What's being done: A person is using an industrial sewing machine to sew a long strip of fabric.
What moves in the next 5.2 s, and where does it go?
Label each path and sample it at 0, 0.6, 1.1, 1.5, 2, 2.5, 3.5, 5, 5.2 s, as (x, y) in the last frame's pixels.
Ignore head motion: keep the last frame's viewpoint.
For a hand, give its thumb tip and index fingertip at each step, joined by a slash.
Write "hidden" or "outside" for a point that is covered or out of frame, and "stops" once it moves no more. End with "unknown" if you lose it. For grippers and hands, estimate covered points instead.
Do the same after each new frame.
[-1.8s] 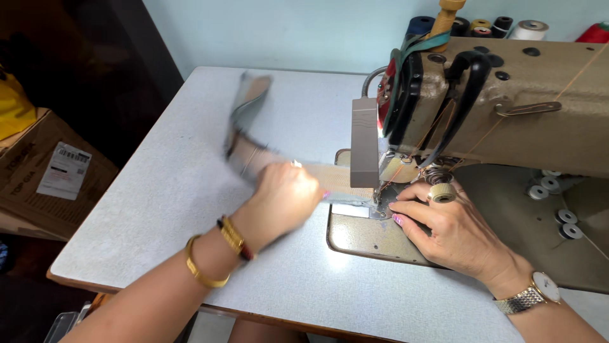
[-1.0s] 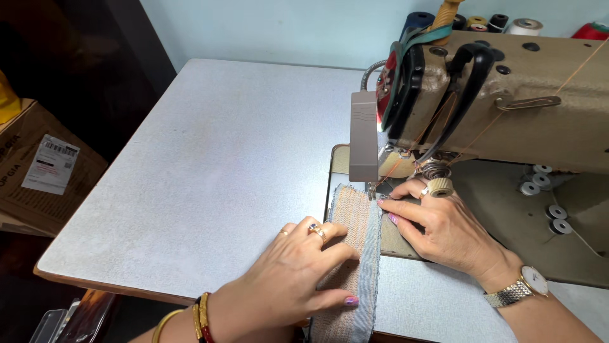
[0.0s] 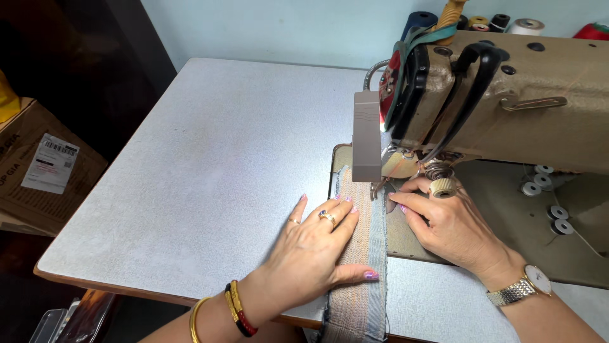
long denim strip with orange stitching: (364, 259) (366, 264) (370, 254) (370, 244) (368, 236) (375, 222) (372, 211) (368, 197) (367, 195)
left hand: (376, 281)/(356, 213) (380, 255)/(358, 194) (385, 238)/(366, 180) (383, 224)/(374, 173) (381, 209)/(375, 161) (388, 270)/(375, 236) (383, 267)/(370, 224) (379, 263)/(379, 224) (387, 273)/(381, 228)
right hand: (411, 205)/(392, 198) (411, 201)/(395, 196) (412, 201)/(395, 196) (415, 200)/(396, 195) (414, 201)/(395, 195) (403, 216)/(389, 213) (403, 210)/(386, 199) (410, 206)/(389, 199) (414, 205)/(390, 194)

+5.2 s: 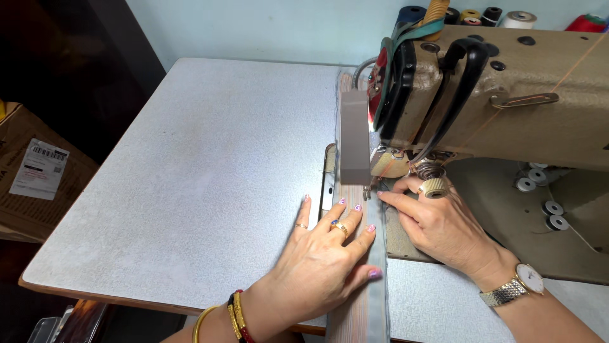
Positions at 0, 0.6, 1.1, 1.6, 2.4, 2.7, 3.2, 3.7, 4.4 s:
long denim strip with orange stitching: (358, 196) (355, 194) (354, 190) (353, 189) (355, 189) (354, 188) (357, 159) (355, 140) (333, 103)
left hand: (378, 275)/(372, 230) (381, 285)/(371, 227) (384, 275)/(371, 221) (382, 280)/(371, 226) (367, 254)/(368, 228) (370, 253)/(369, 224) (376, 251)/(372, 204) (359, 228)/(360, 203) (349, 150)/(343, 141)
right hand: (406, 205)/(381, 195) (399, 209)/(379, 208) (398, 210)/(380, 210) (401, 212)/(380, 210) (408, 209)/(379, 199) (401, 212)/(377, 204) (399, 210)/(379, 208) (408, 211)/(380, 199) (409, 203)/(380, 186)

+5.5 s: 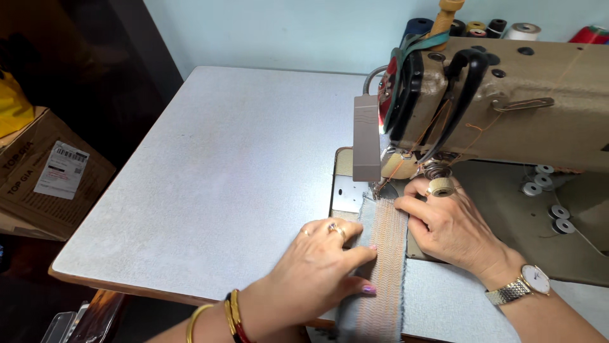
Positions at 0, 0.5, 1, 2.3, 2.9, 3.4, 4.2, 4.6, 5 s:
long denim strip with orange stitching: (383, 267) (393, 269) (401, 267) (397, 252) (392, 252) (390, 246) (392, 244) (394, 240) (394, 238)
left hand: (372, 295)/(370, 259) (389, 301)/(374, 251) (402, 295)/(383, 239) (391, 258)/(369, 201) (388, 233)/(370, 184) (387, 215)/(380, 165) (387, 267)/(370, 217) (391, 261)/(369, 212) (388, 242)/(368, 199)
right hand: (419, 211)/(402, 208) (411, 208)/(394, 203) (407, 209)/(396, 198) (404, 210)/(395, 190) (405, 210)/(395, 190) (404, 212)/(392, 191) (405, 217)/(393, 198) (412, 212)/(395, 199) (410, 212)/(396, 202)

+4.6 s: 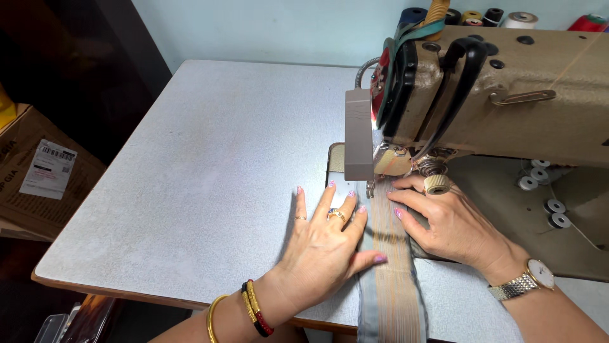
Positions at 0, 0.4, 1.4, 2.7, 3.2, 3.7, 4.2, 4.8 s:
long denim strip with orange stitching: (388, 238) (389, 236) (383, 215) (379, 210) (380, 204) (380, 196) (380, 191) (381, 189)
left hand: (386, 261)/(363, 210) (382, 241)/(362, 196) (376, 225)/(370, 186) (376, 229)/(352, 200) (379, 230)/(346, 219) (379, 236)/(352, 218) (377, 233)/(352, 208) (376, 224)/(357, 205)

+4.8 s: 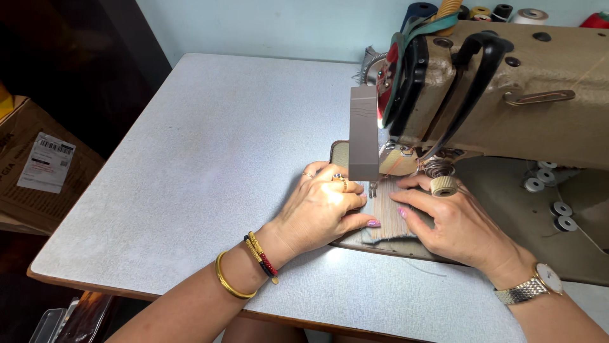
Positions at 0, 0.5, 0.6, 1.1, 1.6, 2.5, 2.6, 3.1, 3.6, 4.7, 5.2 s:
long denim strip with orange stitching: (384, 189) (384, 186) (384, 185) (381, 180) (380, 136) (265, 124) (231, 155) (306, 274) (358, 265) (367, 248) (367, 252)
left hand: (379, 225)/(359, 205) (378, 217)/(361, 211) (374, 214)/(355, 211) (364, 206)/(363, 198) (357, 178)/(361, 173) (315, 157)/(300, 159) (311, 179)/(288, 180) (337, 258)/(314, 233) (375, 284)/(364, 226) (386, 261)/(358, 192) (385, 238)/(367, 164)
right hand: (411, 211)/(393, 196) (399, 215)/(393, 206) (400, 213)/(393, 204) (402, 205)/(390, 193) (405, 200)/(387, 186) (409, 207)/(391, 196) (415, 205)/(392, 198) (402, 220)/(375, 207) (406, 219)/(383, 209) (413, 210)/(390, 202) (418, 208)/(394, 200)

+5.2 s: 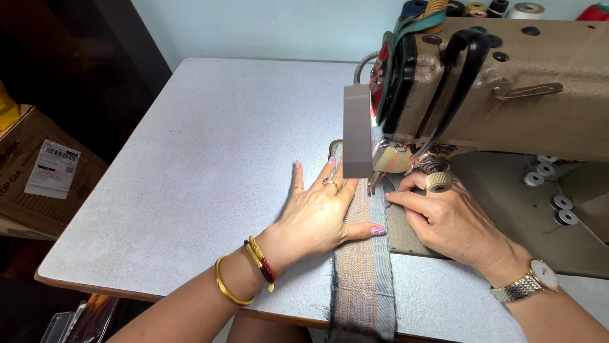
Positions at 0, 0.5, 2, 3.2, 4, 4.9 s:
long denim strip with orange stitching: (364, 248) (364, 237) (366, 211) (363, 197) (358, 195) (358, 192)
left hand: (381, 233)/(363, 161) (379, 215)/(366, 164) (382, 265)/(366, 221) (386, 265)/(363, 206) (381, 277)/(367, 226) (387, 286)/(375, 235)

